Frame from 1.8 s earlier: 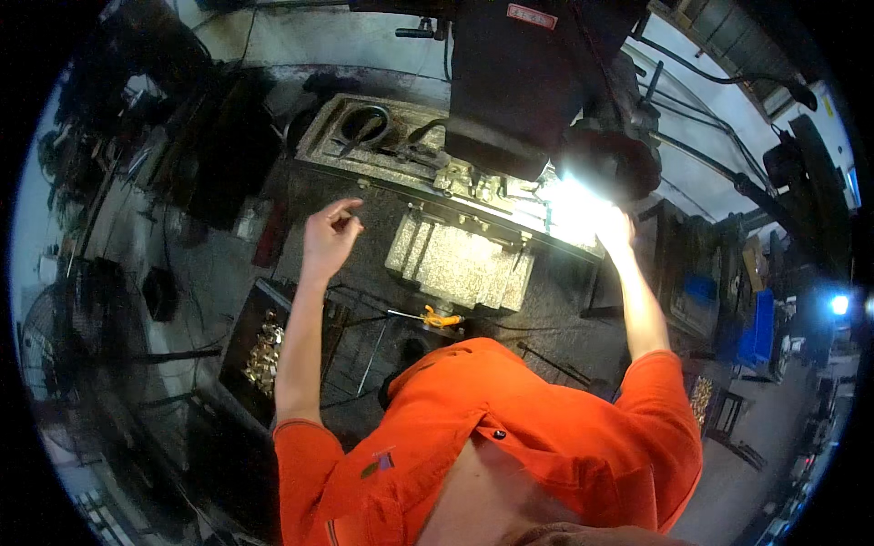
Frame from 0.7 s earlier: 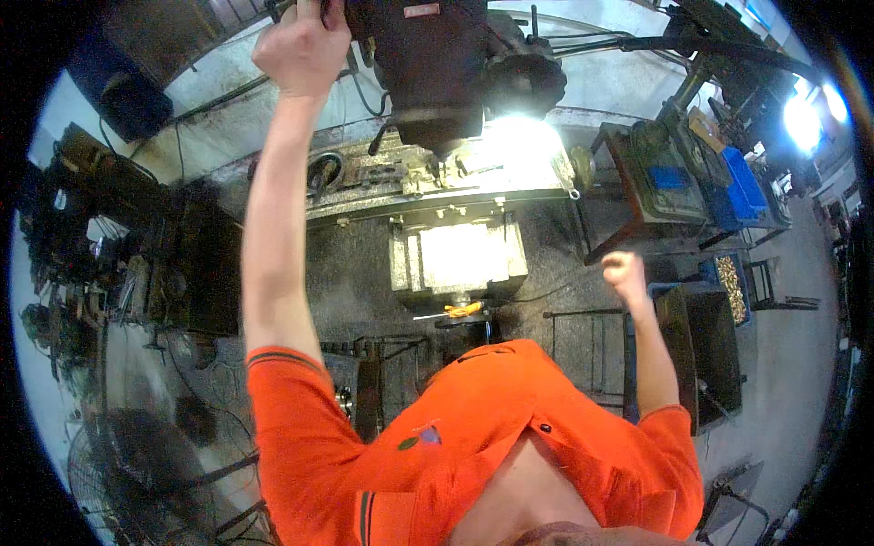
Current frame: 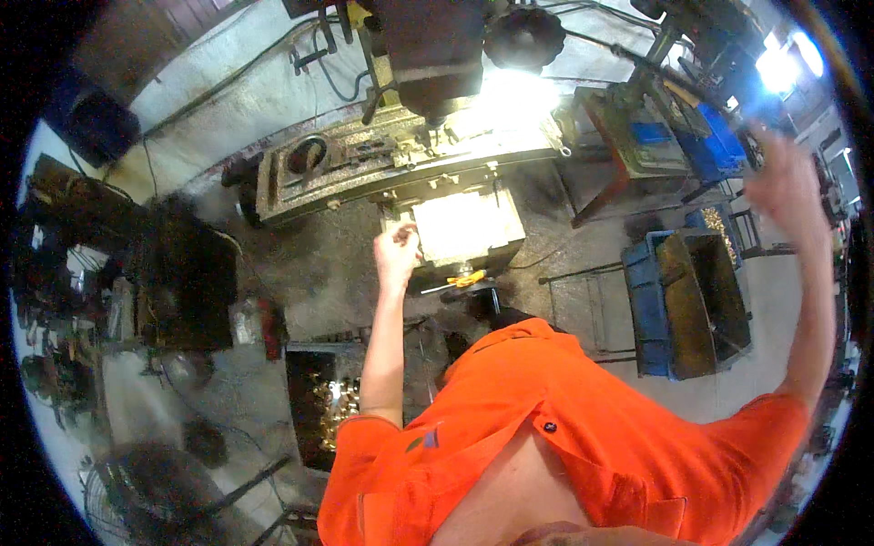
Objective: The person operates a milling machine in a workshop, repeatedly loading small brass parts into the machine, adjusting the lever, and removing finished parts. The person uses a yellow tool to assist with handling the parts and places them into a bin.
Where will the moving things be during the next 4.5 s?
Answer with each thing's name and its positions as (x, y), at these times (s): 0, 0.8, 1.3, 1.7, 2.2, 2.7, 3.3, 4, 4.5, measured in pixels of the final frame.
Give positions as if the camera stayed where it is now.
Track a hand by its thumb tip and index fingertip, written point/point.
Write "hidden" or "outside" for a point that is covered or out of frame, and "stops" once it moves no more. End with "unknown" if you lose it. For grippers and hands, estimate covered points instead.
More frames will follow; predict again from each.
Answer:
long black feed lever: (669, 79) (610, 152) (589, 152) (580, 149) (571, 143) (564, 142) (556, 140) (552, 137) (550, 136)
left hand: (421, 230)/(425, 221) (448, 342)/(450, 335) (447, 343)/(448, 339) (448, 344)/(451, 338) (450, 345)/(451, 340) stops
right hand: (769, 177)/(765, 122) (666, 259)/(659, 217) (641, 258)/(635, 219) (628, 258)/(624, 220) (613, 252)/(613, 216) (600, 243)/(598, 218) (585, 230)/(586, 230) (577, 220)/(578, 220) (574, 214)/(574, 215)

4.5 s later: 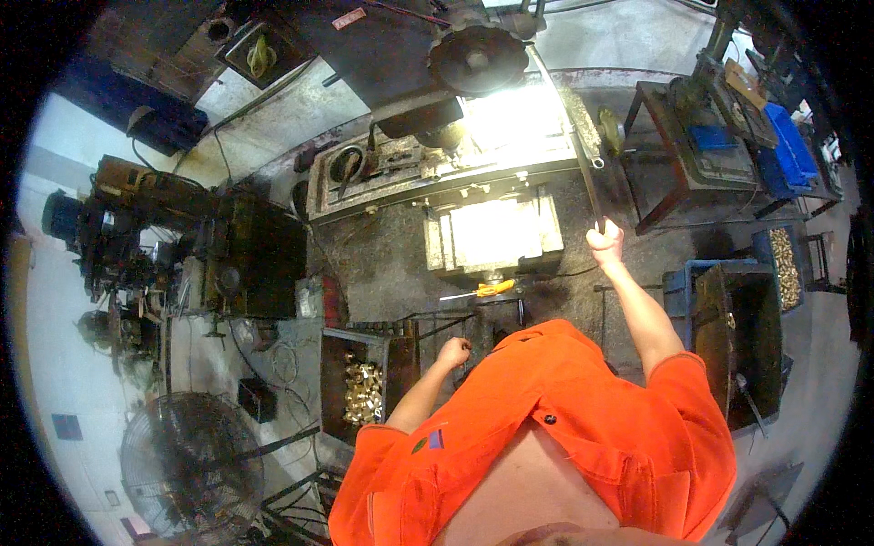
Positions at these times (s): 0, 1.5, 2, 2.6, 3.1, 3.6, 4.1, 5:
long black feed lever: (576, 141) (582, 146) (815, 202) outside stops
yellow air blow gun: (493, 288) (493, 288) (493, 288) (493, 288) (493, 288) (539, 298) (510, 197) (506, 245)
left hand: (464, 351)/(469, 347) (280, 160)/(273, 150) (261, 59)/(257, 47) (408, 194)/(406, 185) (484, 298)/(476, 293) (508, 301)/(506, 286) (400, 267)/(393, 243) (438, 286)/(433, 260)
right hand: (597, 228)/(597, 229) (603, 253)/(605, 232) (761, 439)/(815, 370) (603, 321)/(605, 305) (594, 326)/(592, 314) (554, 318)/(542, 303) (516, 224)/(528, 216) (511, 266)/(509, 251)

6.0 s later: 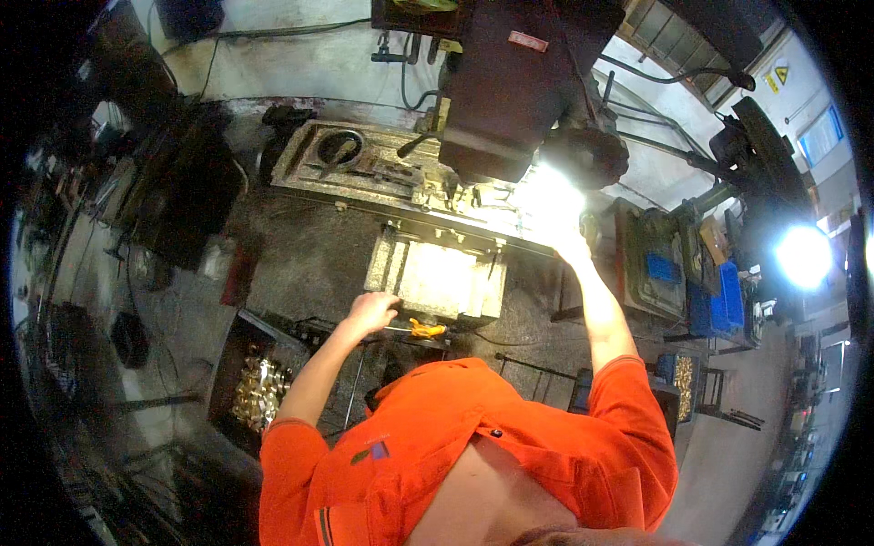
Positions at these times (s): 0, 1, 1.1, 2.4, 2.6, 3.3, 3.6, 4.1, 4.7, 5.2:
steel ring wrench: hidden (499, 209) (498, 209) hidden hidden (570, 236) (571, 253) stops
left hand: (396, 314)/(396, 300) (366, 340)/(366, 327) (364, 341)/(364, 328) (370, 323)/(365, 310) (361, 333)/(353, 321) (414, 200)/(411, 194) (448, 179)/(446, 165) (453, 187)/(450, 179) stops
right hand: (557, 241)/(559, 240) (522, 243)/(528, 241) (524, 243)/(530, 241) (534, 209)/(524, 190) (540, 195)/(538, 181) (562, 266)/(566, 255) (554, 331)/(559, 321) (523, 387)/(527, 379) (517, 398)/(520, 390) (514, 415)/(518, 409)

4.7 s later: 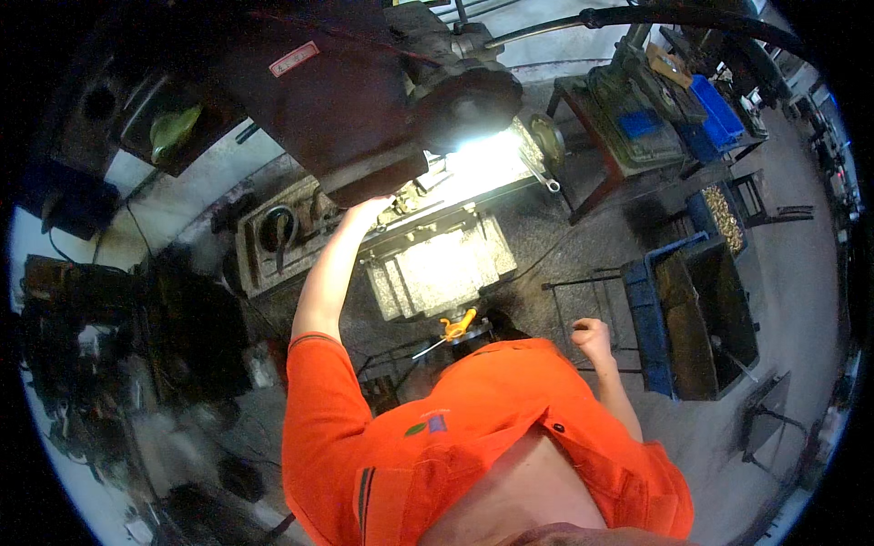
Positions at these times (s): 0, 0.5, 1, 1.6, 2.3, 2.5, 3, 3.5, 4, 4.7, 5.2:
yellow air blow gun: (457, 326) (457, 326) (457, 326) (457, 326) (457, 326) (457, 326) (457, 326) (458, 323) (511, 322) (460, 235) (446, 228)
small brass part: hidden hidden (396, 203) (403, 201) (414, 258) (490, 309) (618, 293) hidden hidden hidden hidden
left hand: (398, 187)/(391, 182) (391, 186)/(384, 184) (395, 192)/(385, 191) (412, 207)/(401, 206) (422, 261)/(418, 259) (491, 318)/(492, 303) (498, 303)/(499, 288) (448, 343)/(439, 336) (478, 331)/(479, 321) (372, 312)/(369, 301) (388, 314)/(387, 303)
right hand: (576, 334)/(575, 325) (582, 350)/(584, 341) (578, 352)/(579, 344) (579, 354)/(580, 346) (567, 353)/(560, 340) (517, 340)/(508, 326) (633, 319)/(624, 303) (709, 314)/(709, 319) (539, 333)/(513, 315) (479, 259)/(490, 247) (465, 250)/(472, 239)

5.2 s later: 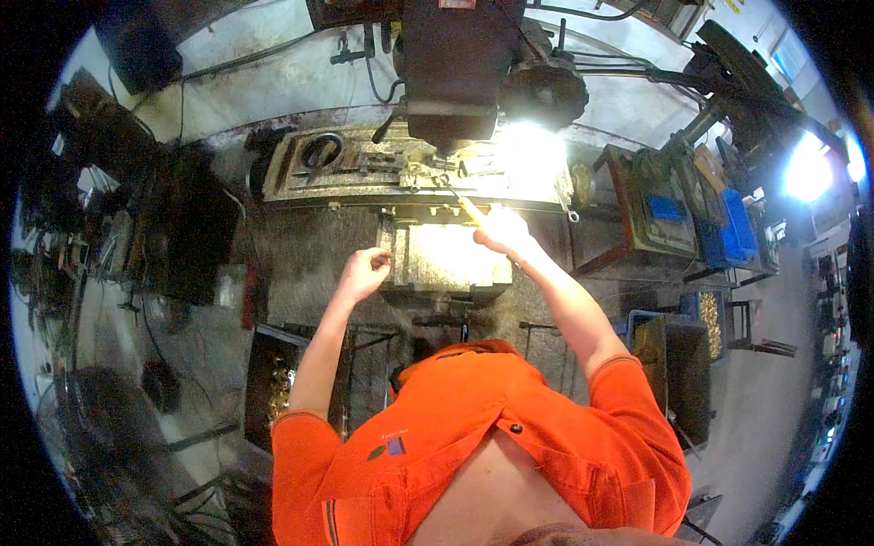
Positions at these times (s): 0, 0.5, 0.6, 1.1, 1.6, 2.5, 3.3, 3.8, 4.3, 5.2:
yellow air blow gun: (471, 210) (464, 201) (464, 199) (477, 220) (476, 220) (428, 298) (439, 307) stops
left hand: (387, 264)/(390, 256) (389, 272)/(392, 262) (387, 272)/(389, 263) (394, 281)/(395, 272) (419, 284)/(420, 274) (412, 307)/(409, 302) (285, 375)/(274, 368) (301, 369)/(291, 364) stops
right hand: (480, 235)/(488, 231) (466, 217)/(472, 221) (464, 216)/(471, 219) (483, 248)/(490, 240) (482, 250)/(487, 244) (513, 342)/(503, 328) (500, 325)/(491, 318) (491, 328)/(483, 318) (485, 328)/(476, 319) (494, 347)/(490, 337)

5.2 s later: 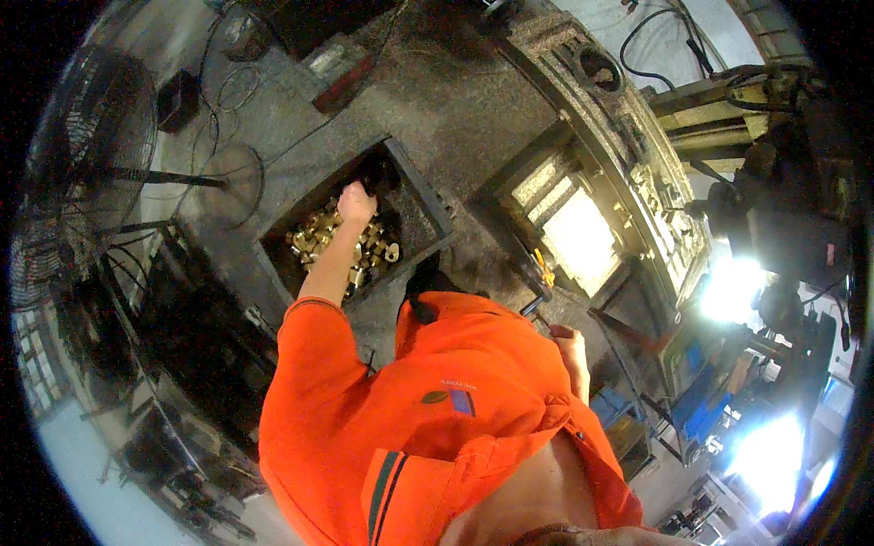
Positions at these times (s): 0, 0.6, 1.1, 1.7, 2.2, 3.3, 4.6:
small brass part: hidden hidden hidden hidden (404, 120) (645, 191) hidden
left hand: (370, 198)/(360, 192) (372, 191)/(363, 186) (369, 189)/(371, 185) (369, 179)/(364, 179) (397, 119)/(398, 117) (647, 202)/(637, 190) (646, 167)/(643, 155)
right hand: (554, 340)/(554, 327) (556, 344)/(554, 329) (548, 354)/(548, 341) (532, 367)/(537, 352) (561, 354)/(561, 339) (550, 374)/(554, 366) (666, 232)/(659, 213)

